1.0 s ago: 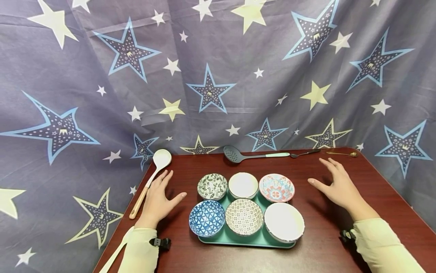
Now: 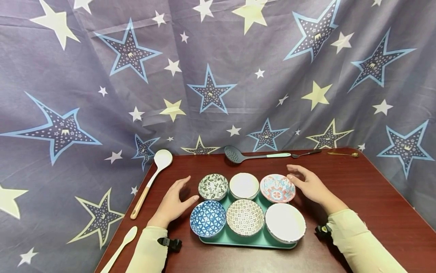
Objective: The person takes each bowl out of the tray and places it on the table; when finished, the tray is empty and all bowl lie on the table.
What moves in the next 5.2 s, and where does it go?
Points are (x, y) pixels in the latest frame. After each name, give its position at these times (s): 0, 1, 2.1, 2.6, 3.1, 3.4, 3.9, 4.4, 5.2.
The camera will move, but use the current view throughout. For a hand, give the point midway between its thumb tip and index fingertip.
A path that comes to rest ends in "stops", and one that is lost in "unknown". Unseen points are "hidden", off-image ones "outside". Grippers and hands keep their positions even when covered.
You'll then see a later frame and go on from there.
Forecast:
pink and blue floral bowl: (278, 189) (278, 189) (281, 185) (289, 182) (299, 183) stops
right hand: (282, 170) (279, 176) (284, 175) (293, 172) (304, 174) (306, 175) (306, 175) (306, 176) (306, 171)

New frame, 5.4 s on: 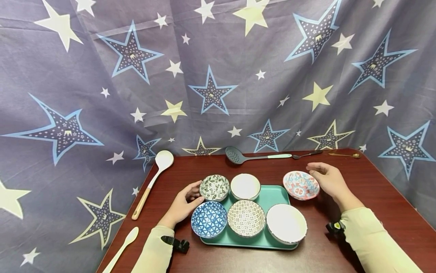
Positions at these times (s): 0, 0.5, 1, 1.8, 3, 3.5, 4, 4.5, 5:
small white bowl: (245, 187) (245, 187) (245, 187) (245, 187) (245, 187) (245, 187) (246, 187) (249, 181) (258, 176)
right hand: (303, 167) (285, 160) (267, 160) (253, 166) (249, 174) (247, 176) (248, 177) (253, 171) (262, 167)

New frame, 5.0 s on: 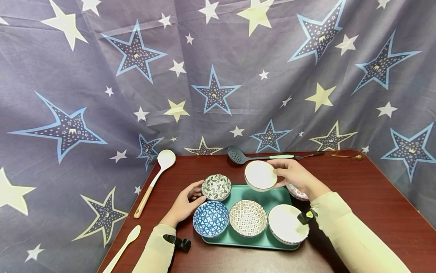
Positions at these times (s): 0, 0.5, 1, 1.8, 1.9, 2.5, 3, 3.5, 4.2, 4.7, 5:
small white bowl: (260, 176) (271, 174) (283, 174) (305, 178) (310, 179) (329, 179) (338, 179) (341, 182) (340, 186) stops
right hand: (264, 167) (276, 165) (289, 165) (311, 172) (315, 173) (337, 176) (346, 177) (348, 181) (346, 184) stops

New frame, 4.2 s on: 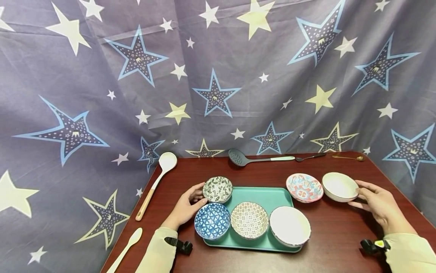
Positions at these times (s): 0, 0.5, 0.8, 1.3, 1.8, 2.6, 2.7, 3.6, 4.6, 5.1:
left hand: (201, 191) (202, 190) (201, 190) (201, 191) (201, 191) (201, 191) (201, 190) (200, 191) (193, 202) (193, 213)
right hand: (348, 185) (347, 185) (347, 186) (350, 185) (348, 162) (292, 150) (288, 149) (256, 154) (236, 163) (230, 167)

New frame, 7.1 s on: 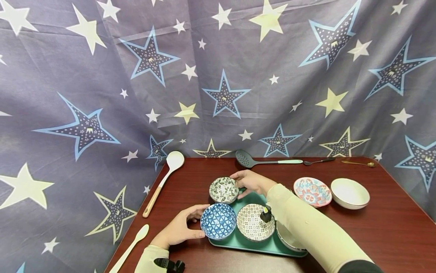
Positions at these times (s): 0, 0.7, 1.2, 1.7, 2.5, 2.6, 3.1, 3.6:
green leaf-patterned bowl: (224, 190) (224, 188) (229, 180) (239, 172) (260, 171) (264, 172) (287, 174) (311, 178)
right hand: (227, 181) (229, 178) (233, 172) (245, 164) (268, 164) (272, 165) (295, 168) (318, 173)

